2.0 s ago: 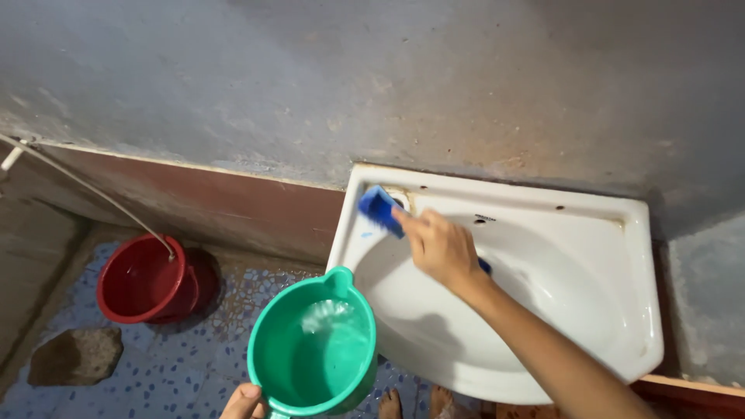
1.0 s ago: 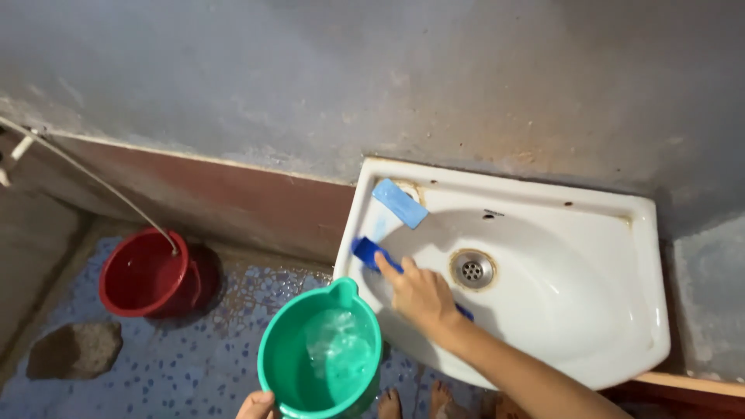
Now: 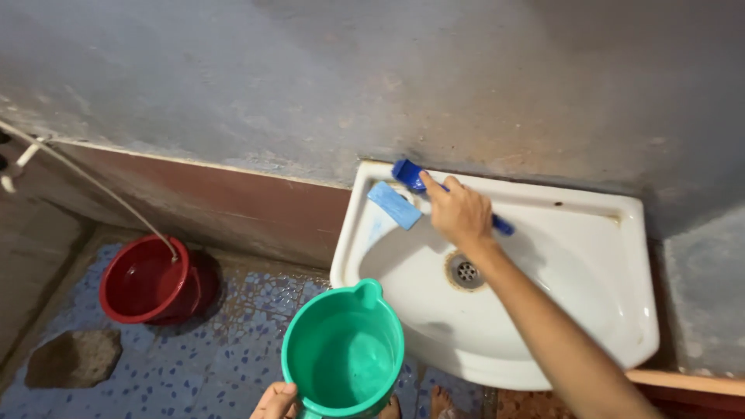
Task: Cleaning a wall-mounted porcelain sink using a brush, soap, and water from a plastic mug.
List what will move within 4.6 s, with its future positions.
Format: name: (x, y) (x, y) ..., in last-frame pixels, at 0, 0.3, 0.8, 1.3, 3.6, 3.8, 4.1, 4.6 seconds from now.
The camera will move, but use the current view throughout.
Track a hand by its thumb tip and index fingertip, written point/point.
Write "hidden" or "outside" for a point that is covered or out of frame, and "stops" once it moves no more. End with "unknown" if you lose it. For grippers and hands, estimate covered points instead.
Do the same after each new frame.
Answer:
blue scrub brush: (448, 199) (533, 219) (633, 245) (653, 280) (396, 215) (378, 279) (430, 216) (419, 204)
green plastic mug: (343, 351) (345, 347) (378, 323) (401, 316) hidden (290, 353) (304, 357) (322, 375)
left hand: (288, 388)/(290, 392) (293, 381)/(297, 389) (313, 346)/(314, 345) (333, 318)/(338, 318) unknown
right hand: (434, 194)/(423, 172) (519, 214)/(500, 187) (609, 230)/(600, 205) (651, 265)/(642, 238) (377, 225)/(358, 207) (370, 279)/(342, 263) (420, 215)/(401, 195) (408, 201)/(391, 182)

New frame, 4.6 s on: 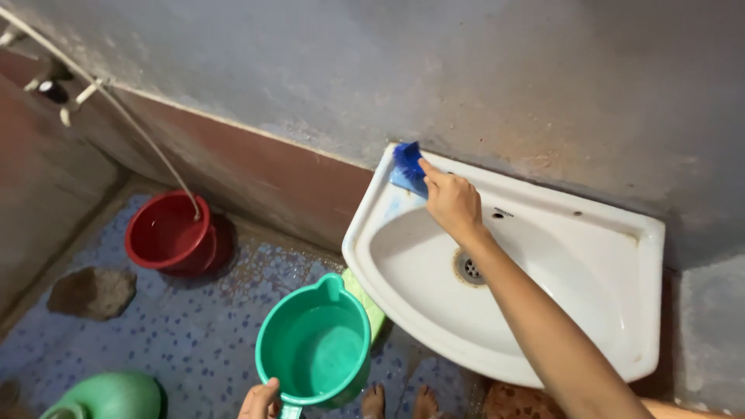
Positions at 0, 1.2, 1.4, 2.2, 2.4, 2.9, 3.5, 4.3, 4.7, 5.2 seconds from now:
blue scrub brush: (438, 192) (410, 350) (398, 328) (456, 196) (431, 232) (397, 295) (410, 320) (453, 205) (456, 199) (458, 335)
green plastic mug: (314, 345) (271, 356) (283, 349) (324, 331) (313, 329) (317, 343) (312, 337) (327, 333) stops
left hand: (271, 393)/(275, 399) (231, 389)/(242, 392) (240, 368)/(245, 382) (284, 353)/(285, 365) (276, 354)/(279, 365) (276, 361)/(283, 373) (274, 355)/(277, 366) (284, 361)/(283, 375) (277, 366)/(277, 379) (274, 364)/(272, 377)
right hand: (428, 187)/(415, 166) (382, 339)/(400, 334) (371, 326)/(385, 322) (440, 183)/(434, 165) (419, 221)/(413, 209) (393, 289)/(378, 260) (393, 305)/(380, 270) (444, 204)/(431, 178) (446, 194)/(434, 169) (452, 321)/(434, 315)

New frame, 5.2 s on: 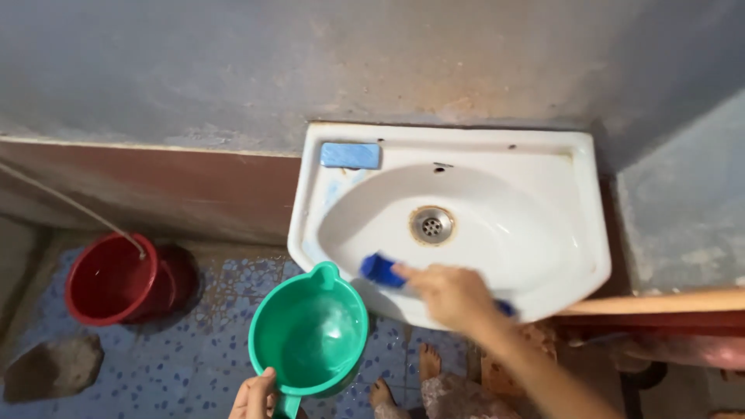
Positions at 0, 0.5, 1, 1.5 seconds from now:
blue scrub brush: (431, 289) (467, 325) (504, 369) (534, 354)
green plastic mug: (309, 333) (323, 346) (350, 340) (362, 332)
left hand: (265, 376)/(267, 389) (281, 375)/(281, 390) (303, 358)/(299, 375) (314, 345)/(310, 359)
right hand: (422, 277)/(404, 277) (467, 330)/(432, 307) (514, 364)/(496, 333) (540, 339)/(530, 307)

